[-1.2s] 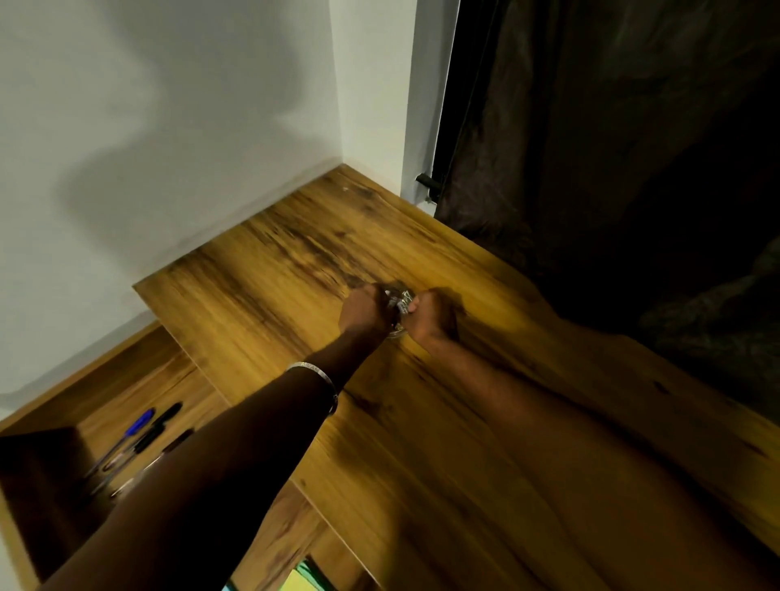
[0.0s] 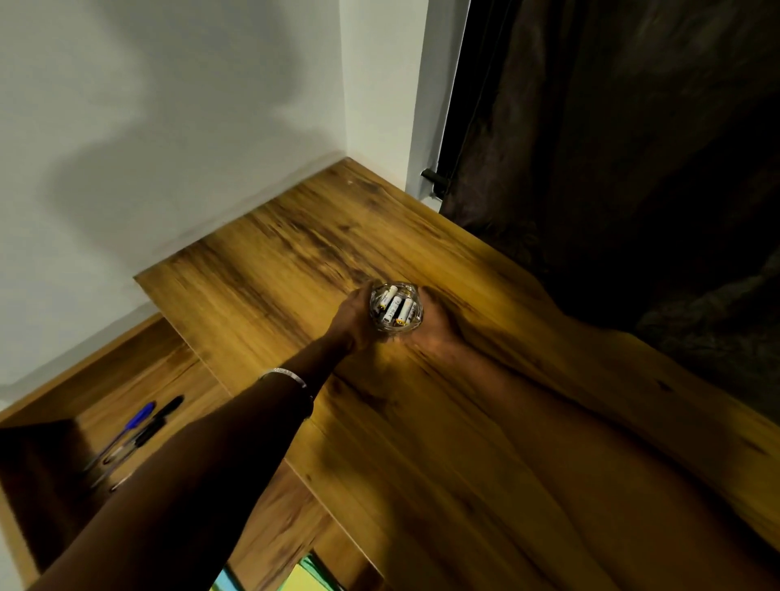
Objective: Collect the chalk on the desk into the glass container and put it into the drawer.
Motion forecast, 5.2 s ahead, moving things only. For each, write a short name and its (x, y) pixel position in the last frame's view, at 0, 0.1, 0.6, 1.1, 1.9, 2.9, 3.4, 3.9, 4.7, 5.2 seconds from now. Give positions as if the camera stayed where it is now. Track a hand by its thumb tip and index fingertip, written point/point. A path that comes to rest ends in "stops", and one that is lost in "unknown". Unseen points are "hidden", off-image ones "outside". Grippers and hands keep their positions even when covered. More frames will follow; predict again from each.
small glass container with white chalk: (396, 308) (396, 308) (395, 313) (389, 343) (318, 505) (158, 552) (191, 518) (231, 484) (241, 480) (208, 487)
left hand: (391, 341)/(370, 285) (388, 342)/(370, 288) (383, 346)/(373, 295) (379, 376)/(367, 326) (308, 562)/(285, 482) outside/(132, 521) (176, 543)/(191, 462) (221, 495)/(238, 451) (224, 504)/(258, 446) (154, 498)/(184, 440)
right hand: (380, 341)/(404, 302) (378, 339)/(403, 299) (380, 344)/(402, 304) (382, 384)/(398, 330) (316, 562)/(332, 469) outside/(199, 515) (161, 542)/(228, 491) (214, 503)/(253, 464) (227, 494)/(280, 478) (187, 530)/(249, 507)

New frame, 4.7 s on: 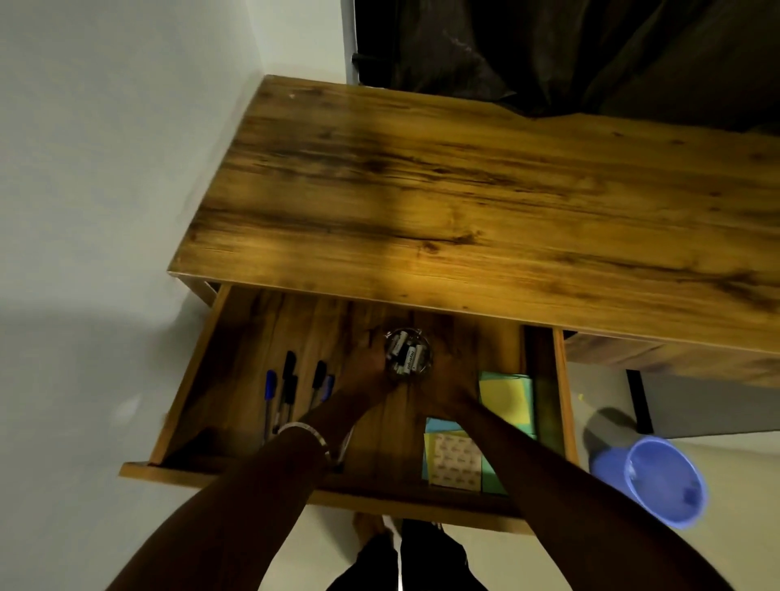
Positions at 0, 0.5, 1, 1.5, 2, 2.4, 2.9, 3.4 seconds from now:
wooden desk drawer: (372, 408) (372, 408) (372, 408) (376, 417) (380, 392) (384, 356) (389, 327) (389, 319)
left hand: (405, 378)/(392, 334) (368, 394)/(348, 352) (320, 460)/(323, 463) (295, 534)/(302, 511) (309, 474)/(327, 470) (322, 408)/(338, 402) (333, 336)/(343, 340) (341, 308)/(351, 307)
right hand: (410, 364)/(429, 338) (413, 392)/(439, 352) (437, 492)/(451, 459) (420, 583)/(408, 590) (420, 503)/(408, 505) (425, 444)/(425, 446) (432, 363)/(429, 358) (435, 323)/(431, 322)

